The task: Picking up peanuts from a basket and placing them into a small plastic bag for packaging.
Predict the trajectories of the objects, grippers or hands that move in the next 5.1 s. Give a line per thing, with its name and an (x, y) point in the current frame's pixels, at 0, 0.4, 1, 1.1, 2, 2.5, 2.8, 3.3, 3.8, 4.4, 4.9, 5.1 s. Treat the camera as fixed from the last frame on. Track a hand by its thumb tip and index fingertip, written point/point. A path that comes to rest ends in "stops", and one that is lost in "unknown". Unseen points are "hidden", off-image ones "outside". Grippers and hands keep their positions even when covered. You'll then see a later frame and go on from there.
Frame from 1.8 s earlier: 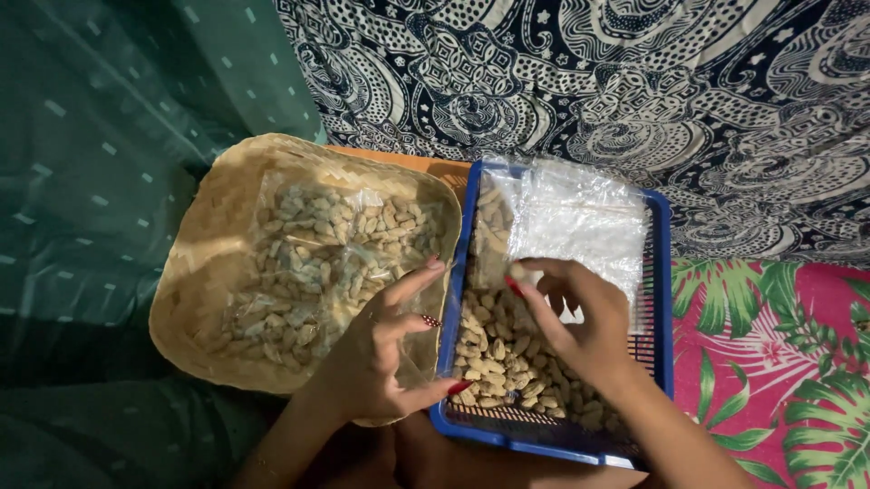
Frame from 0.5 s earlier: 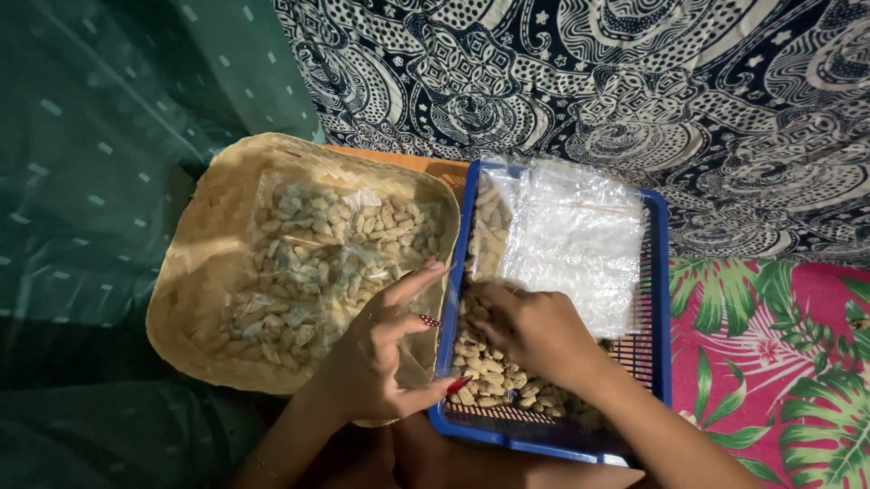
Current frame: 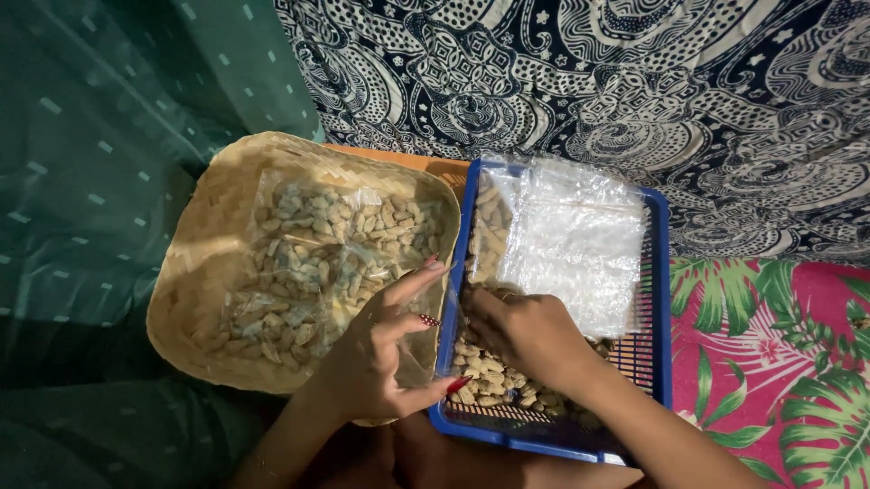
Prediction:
small handful of peanuts: hidden (490, 284) hidden hidden hidden hidden (478, 300) hidden hidden (467, 326) hidden hidden
right hand: (473, 324)/(474, 300) (501, 298)/(504, 276) (498, 322)/(500, 303) (515, 300)/(516, 274) (490, 321)/(489, 289) (491, 326)/(499, 311) (499, 309)/(489, 298) (483, 319)/(486, 292) (484, 321)/(484, 300) (489, 342)/(487, 333) (509, 295)/(504, 271) (487, 326)/(481, 305)

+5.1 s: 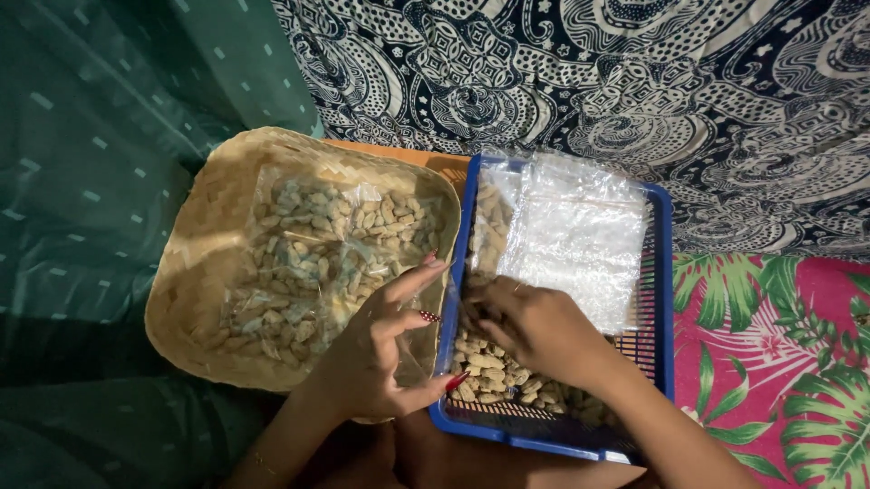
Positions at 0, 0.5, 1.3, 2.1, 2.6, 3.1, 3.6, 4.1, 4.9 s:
peanut in shell: hidden hidden hidden hidden hidden hidden hidden (512, 315) (472, 339)
left hand: (450, 377)/(428, 326) (454, 374)/(423, 337) (449, 378)/(420, 351) (454, 372)/(438, 330) (448, 375)/(429, 329) (451, 374)/(429, 328) (452, 375)/(430, 328) stops
right hand: (488, 324)/(482, 302) (484, 340)/(475, 308) (489, 346)/(493, 334) (494, 352)/(474, 320) (493, 332)/(486, 330) (508, 354)/(491, 344) (511, 374)/(495, 361) (510, 332)/(540, 340) (488, 347)/(488, 343)

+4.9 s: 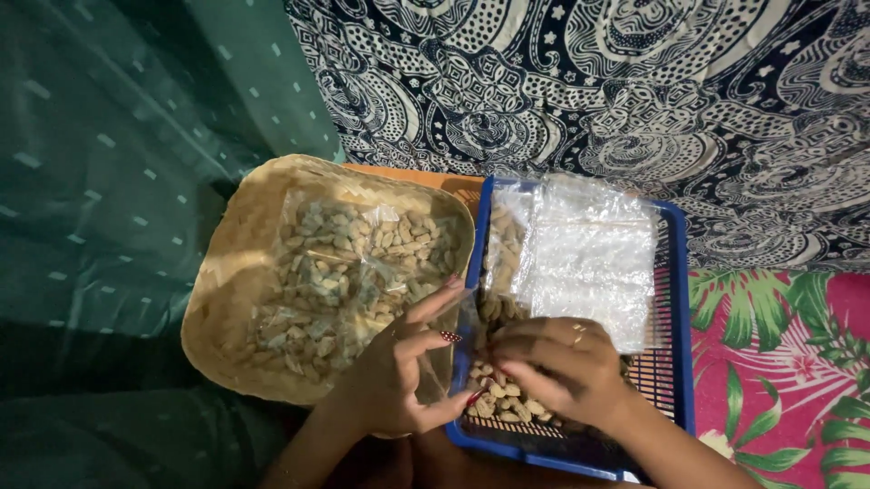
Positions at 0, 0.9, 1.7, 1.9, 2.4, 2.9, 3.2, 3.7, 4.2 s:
left hand: (470, 394)/(446, 343) (462, 389)/(431, 336) (460, 391)/(430, 344) (461, 389)/(430, 340) (459, 390)/(432, 339) (456, 382)/(431, 327) (455, 381)/(440, 320) (457, 382)/(437, 329) (460, 381)/(437, 328)
right hand: (499, 360)/(499, 357) (511, 380)/(492, 343) (507, 368)/(506, 351) (510, 332)/(506, 310) (499, 353)/(491, 327) (505, 379)/(519, 368) (508, 390)/(519, 375) (519, 377)/(506, 363) (514, 320)/(539, 291)

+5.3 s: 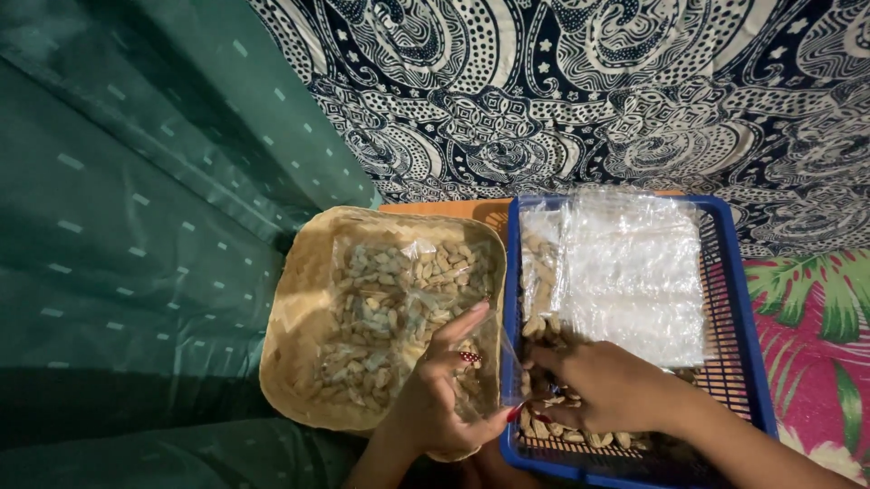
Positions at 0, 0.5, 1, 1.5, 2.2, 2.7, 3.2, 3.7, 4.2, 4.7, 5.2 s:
left hand: (505, 408)/(471, 361) (501, 404)/(466, 357) (504, 407)/(483, 331) (497, 401)/(464, 352) (500, 398)/(462, 352) (499, 398)/(462, 338) (502, 400)/(464, 342) (501, 401)/(459, 357) (501, 400)/(461, 351) (500, 401)/(459, 357) (498, 402)/(465, 347)
right hand: (541, 416)/(533, 364) (552, 414)/(545, 391) (565, 397)/(564, 379) (561, 414)/(560, 400) (538, 268)/(558, 252) (484, 370)/(480, 361) (532, 294)/(533, 295) (546, 350)/(546, 345) (569, 373)/(561, 360) (560, 375)/(563, 367) (552, 354)/(561, 345)

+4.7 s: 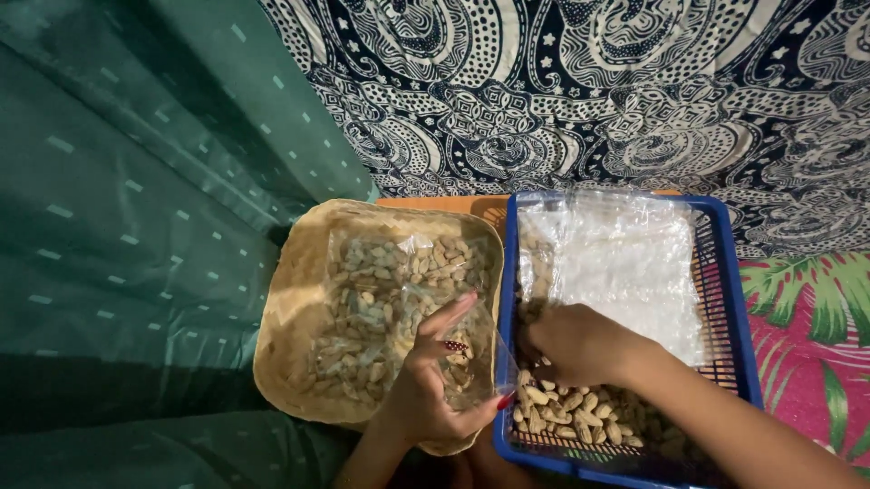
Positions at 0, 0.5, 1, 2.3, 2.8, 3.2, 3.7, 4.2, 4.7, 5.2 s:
left hand: (496, 395)/(457, 350) (494, 396)/(462, 340) (494, 395)/(459, 343) (494, 394)/(457, 347) (497, 395)/(456, 348) (496, 395)/(457, 344) (495, 394)/(460, 344) (496, 395)/(480, 339) (494, 393)/(459, 345) (494, 392)/(460, 339)
right hand: (555, 371)/(558, 363) (548, 350)/(557, 341) (539, 325)/(545, 329) (547, 359)/(533, 351) (557, 389)/(542, 379) (565, 403)/(541, 390) (520, 281)/(518, 272) (496, 359)/(486, 348) (533, 290)/(535, 297) (556, 397)/(535, 381)

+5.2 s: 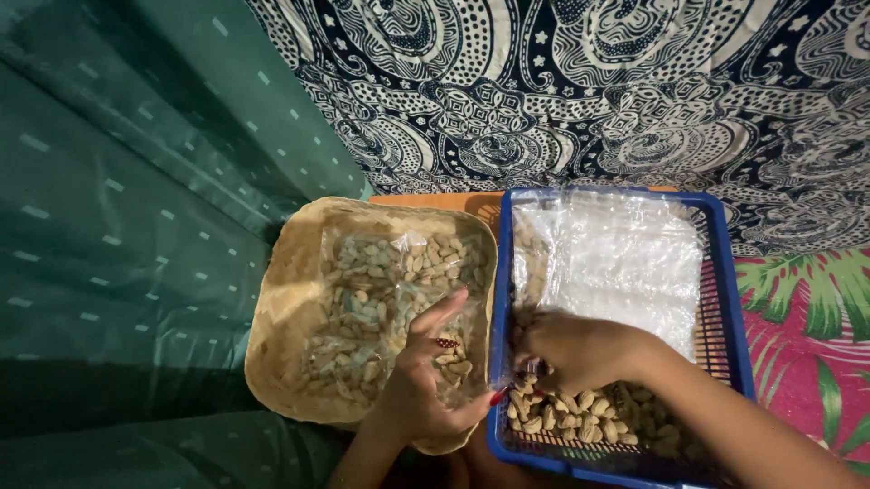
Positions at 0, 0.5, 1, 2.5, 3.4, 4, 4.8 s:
right hand: (548, 395)/(528, 378) (561, 416)/(528, 392) (567, 420)/(543, 409) (534, 334)/(534, 337) (556, 413)/(553, 397) (563, 421)/(541, 408) (528, 297)/(518, 299)

